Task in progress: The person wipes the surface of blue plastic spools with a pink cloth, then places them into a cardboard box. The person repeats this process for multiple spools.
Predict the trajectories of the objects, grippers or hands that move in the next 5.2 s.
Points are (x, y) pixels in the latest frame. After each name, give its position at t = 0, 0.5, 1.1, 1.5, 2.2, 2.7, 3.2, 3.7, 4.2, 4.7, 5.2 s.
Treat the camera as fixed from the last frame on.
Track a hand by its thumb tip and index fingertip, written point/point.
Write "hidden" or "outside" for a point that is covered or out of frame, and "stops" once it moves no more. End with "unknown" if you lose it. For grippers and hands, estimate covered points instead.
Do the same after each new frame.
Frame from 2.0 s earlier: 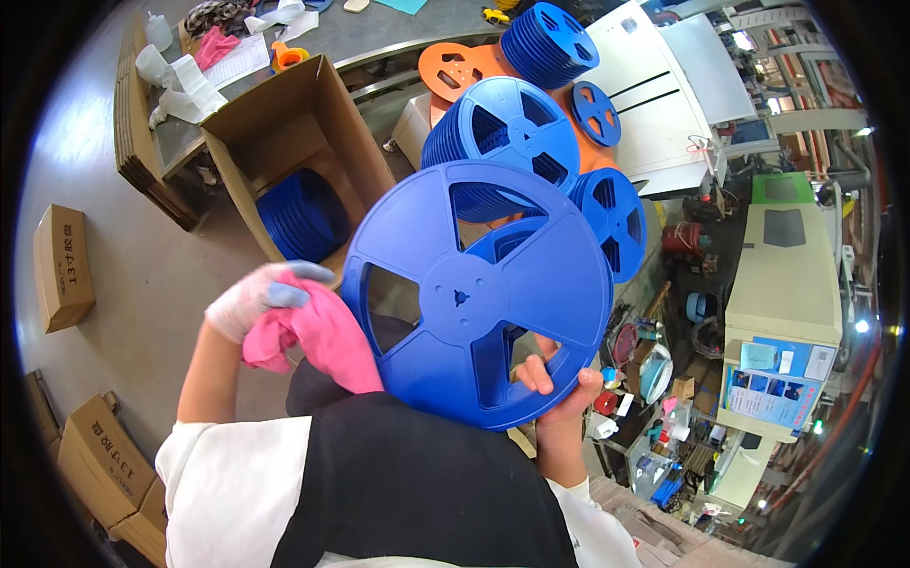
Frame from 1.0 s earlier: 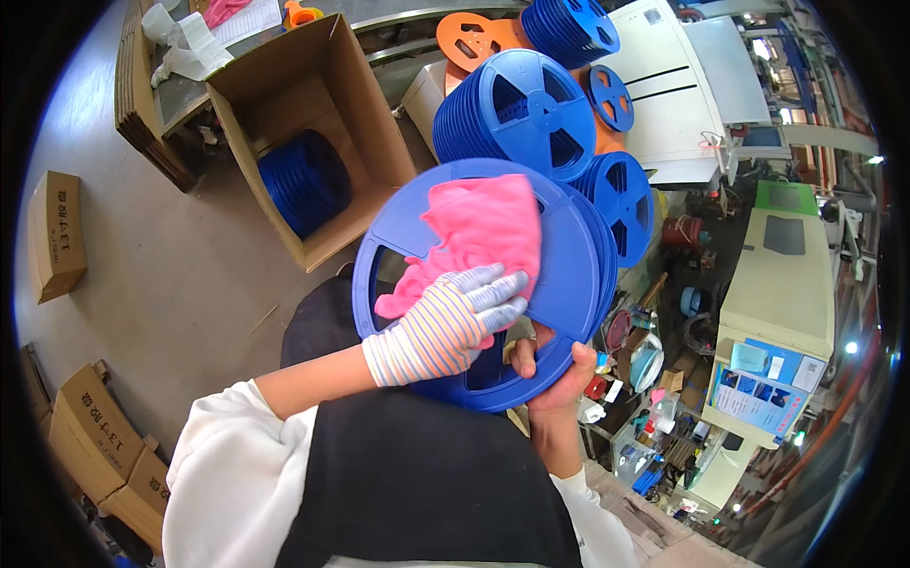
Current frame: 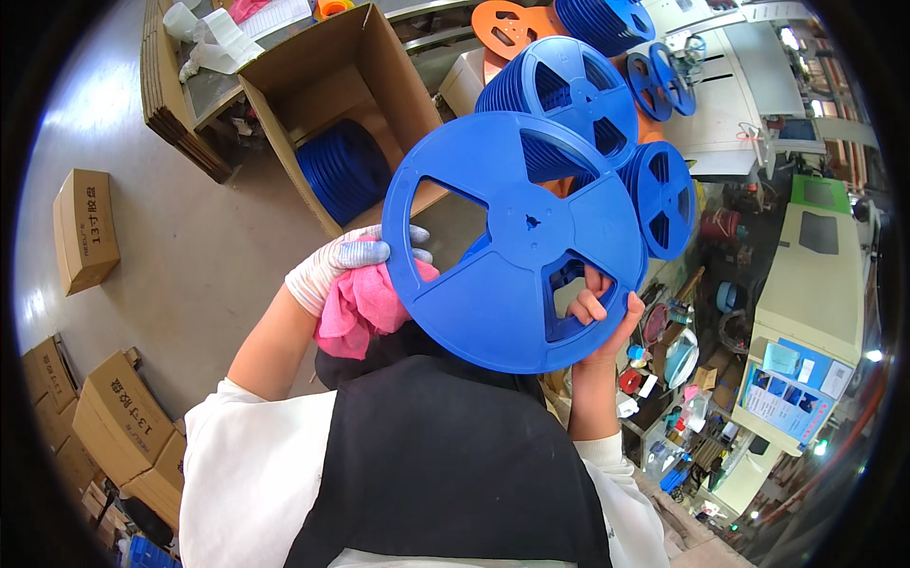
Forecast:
pink cloth: (363, 305) (314, 262) (409, 213) (468, 173) (530, 244) (572, 232) (417, 195) (392, 231) (402, 311) (386, 322) (381, 314)
blue plastic spool: (529, 227) (368, 169) (364, 157) stops
blue plastic spool: (559, 264) (546, 295) (590, 292) (559, 276) (540, 276) (539, 271) (548, 276) (556, 255) (509, 195) (456, 175) (531, 241)
blue plastic spool: hidden hidden hidden hidden hidden hidden hidden hidden (611, 284) (585, 280) (548, 276)
left hand: (389, 247)/(418, 236) (329, 205)/(337, 195) (391, 189)/(401, 174) (459, 231)/(476, 189) (525, 299)/(543, 275) (554, 294)/(589, 261) (413, 218)/(402, 212) (429, 273)/(476, 246) (403, 259)/(422, 257) (363, 265)/(383, 262) (403, 266)/(419, 273)
right hand: (636, 296)/(608, 275) (622, 306)/(590, 300) (669, 375)/(648, 366) (663, 350)/(633, 346) (639, 323)/(598, 331) (639, 323)/(597, 333) (649, 345)/(615, 353) (658, 322)/(631, 312) (679, 320)/(646, 295) (663, 314)/(628, 295) (671, 312)/(628, 278)

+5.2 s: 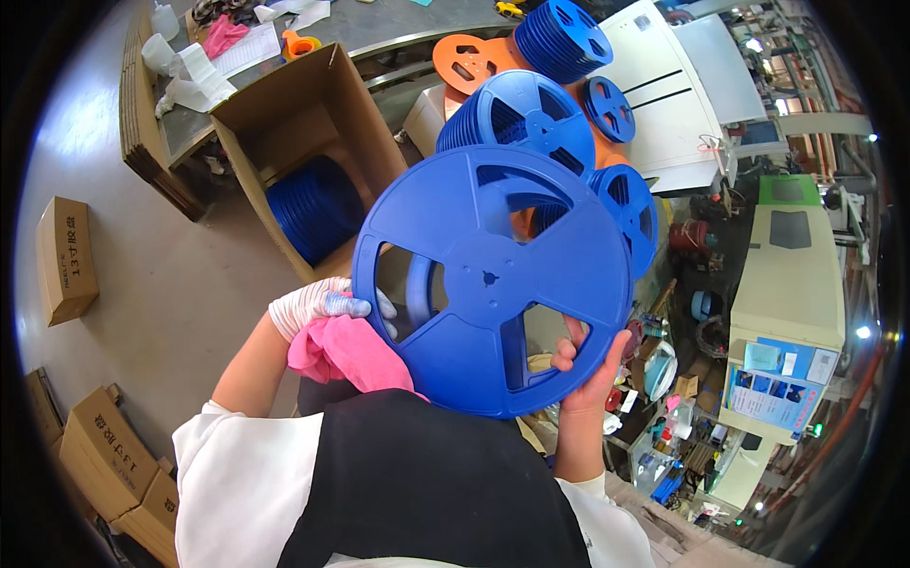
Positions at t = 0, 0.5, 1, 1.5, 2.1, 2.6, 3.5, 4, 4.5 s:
pink cloth: (351, 354) (444, 232) (490, 254) (471, 252) (349, 213) (346, 334) (301, 272) (355, 276) (490, 249)
blue plastic spool: (489, 278) (491, 293) (498, 305) (496, 307) (516, 303) (499, 287) (327, 199) (333, 182) (333, 182)
blue plastic spool: (509, 310) hidden hidden hidden hidden hidden (517, 304) (545, 300) (500, 294)
left hand: (369, 309)/(385, 314) (467, 257)/(462, 251) (489, 334)/(530, 311) (477, 309)/(509, 289) (332, 248)/(345, 216) (381, 312)/(385, 283) (311, 220)/(310, 216) (342, 262)/(354, 236) (499, 323)/(536, 291)
right hand: (632, 333)/(588, 305) (616, 343)/(574, 325) (606, 343)/(566, 332) (605, 341)/(557, 321) (625, 369)/(592, 352) (623, 345)/(581, 322) (613, 344)/(573, 339) (634, 369)/(604, 387) (600, 345)/(563, 372)

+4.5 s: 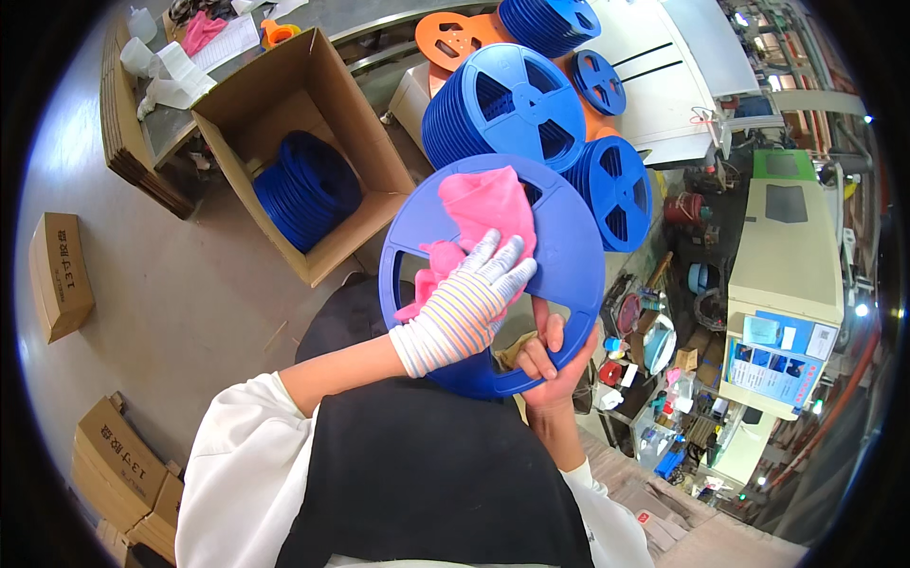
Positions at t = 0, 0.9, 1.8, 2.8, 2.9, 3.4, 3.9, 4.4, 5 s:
pink cloth: (478, 224) (447, 232) (344, 203) (379, 334) (375, 335) (338, 332) (354, 210) (458, 228) (413, 219)
blue plastic spool: (491, 270) (484, 288) (556, 245) (464, 195) (459, 198) (465, 228) (430, 239) (473, 257) (479, 280)
left hand: (491, 300)/(528, 266) (447, 299)/(485, 277) (337, 240)/(363, 191) (367, 279)/(387, 280) (363, 281)/(383, 282) (350, 290)/(369, 289) (384, 234)/(372, 204) (492, 312)/(517, 272) (438, 268)/(455, 247)
right hand: (598, 319)/(560, 349) (590, 329)/(556, 356) (641, 320)/(613, 346) (625, 283)/(607, 262) (620, 283)/(601, 262) (617, 264)/(557, 225) (593, 292)/(527, 242) (589, 312)/(537, 268) (606, 336)/(559, 290)

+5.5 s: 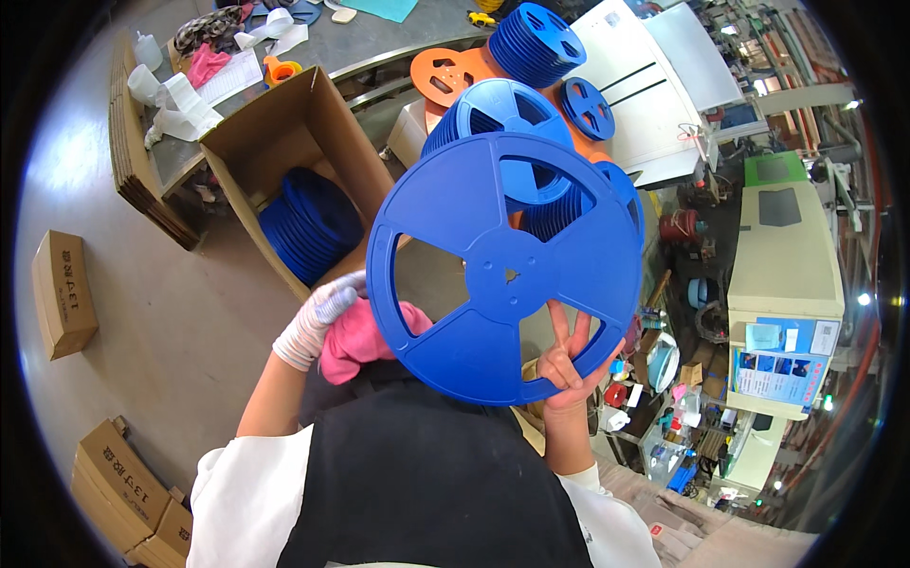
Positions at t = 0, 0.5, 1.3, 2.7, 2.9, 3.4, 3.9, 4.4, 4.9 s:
pink cloth: (365, 338) (333, 341) (361, 247) (485, 286) (474, 254) (467, 284) (484, 260) (452, 252) (436, 265)
blue plastic spool: (509, 274) (454, 226) (326, 208) stops
left hand: (352, 294)/(377, 276) (330, 295)/(347, 279) (345, 231)/(333, 195) (478, 292)/(476, 237) (471, 299)/(459, 256) (466, 307)/(456, 273) (447, 263)/(431, 227) (418, 266)/(451, 250) (411, 255)/(445, 230)
right hand: (630, 335)/(585, 286) (584, 265)/(527, 237) (532, 311)/(513, 299) (544, 260)/(522, 231) (539, 252)/(516, 229) (513, 252)/(501, 234) (510, 281)/(509, 261) (504, 302)/(525, 275) (420, 372)/(407, 340)

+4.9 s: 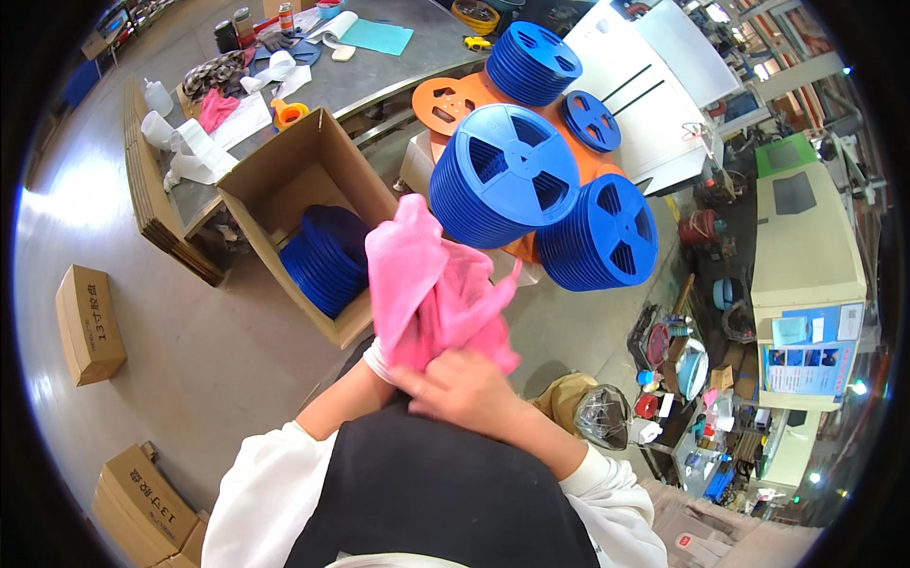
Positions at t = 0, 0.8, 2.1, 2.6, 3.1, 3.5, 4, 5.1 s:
pink cloth: (438, 295) (454, 316) (446, 311) (483, 301) (489, 321) (500, 313) (520, 299) (454, 293)
stack of blue spools: (597, 234) (597, 234) (597, 234) (597, 234) (597, 234) (597, 234) (599, 234) (628, 289)
blue plastic spool: (623, 229) (623, 229) (623, 229) (623, 229) (623, 229) (623, 229) (615, 228) (631, 280)
left hand: (413, 288)/(447, 261) (446, 322)/(443, 290) (451, 308)/(468, 301) (507, 342)/(495, 274) (464, 363)/(451, 274) (505, 322)/(498, 275) (526, 300)/(495, 270) (447, 297)/(433, 259)
right hand: (427, 395)/(412, 366) (534, 297)/(535, 277) (504, 308)/(509, 291) (538, 308)/(525, 280) (540, 323)/(524, 293) (511, 319)/(499, 300) (586, 294)/(589, 276) (685, 361)/(676, 345)

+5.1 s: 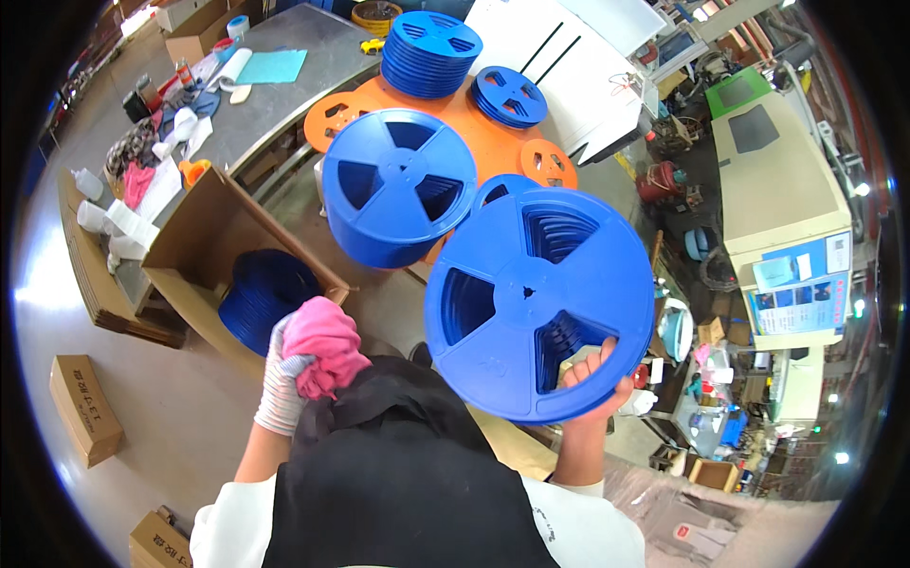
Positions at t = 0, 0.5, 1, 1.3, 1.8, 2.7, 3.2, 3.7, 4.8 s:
pink cloth: (324, 346) (224, 346) (292, 361) (341, 363) (313, 327) (253, 395) (262, 384) (255, 395) (249, 434)
stack of blue spools: (532, 301) (402, 380) (378, 388) (375, 392) (374, 404) (413, 375) (421, 373) (441, 374) (452, 383)
blue plastic spool: (529, 293) (392, 383) (362, 390) (363, 393) (361, 402) (404, 375) (397, 375) (371, 361) (238, 307)
left hand: (309, 356)/(303, 313) (242, 372)/(218, 331) (328, 400)/(326, 366) (369, 425)/(399, 395) (357, 386)/(384, 352) (267, 408)/(252, 362) (300, 408)/(324, 394) (285, 419)/(296, 391) (216, 416)/(244, 392)
right hand: (618, 380)/(605, 360) (516, 488)/(498, 480) (483, 510)/(462, 490) (473, 520)/(449, 498) (459, 533)/(436, 511) (528, 487)/(503, 479) (523, 484)/(511, 466) (523, 414)/(471, 375) (520, 396)/(500, 374)

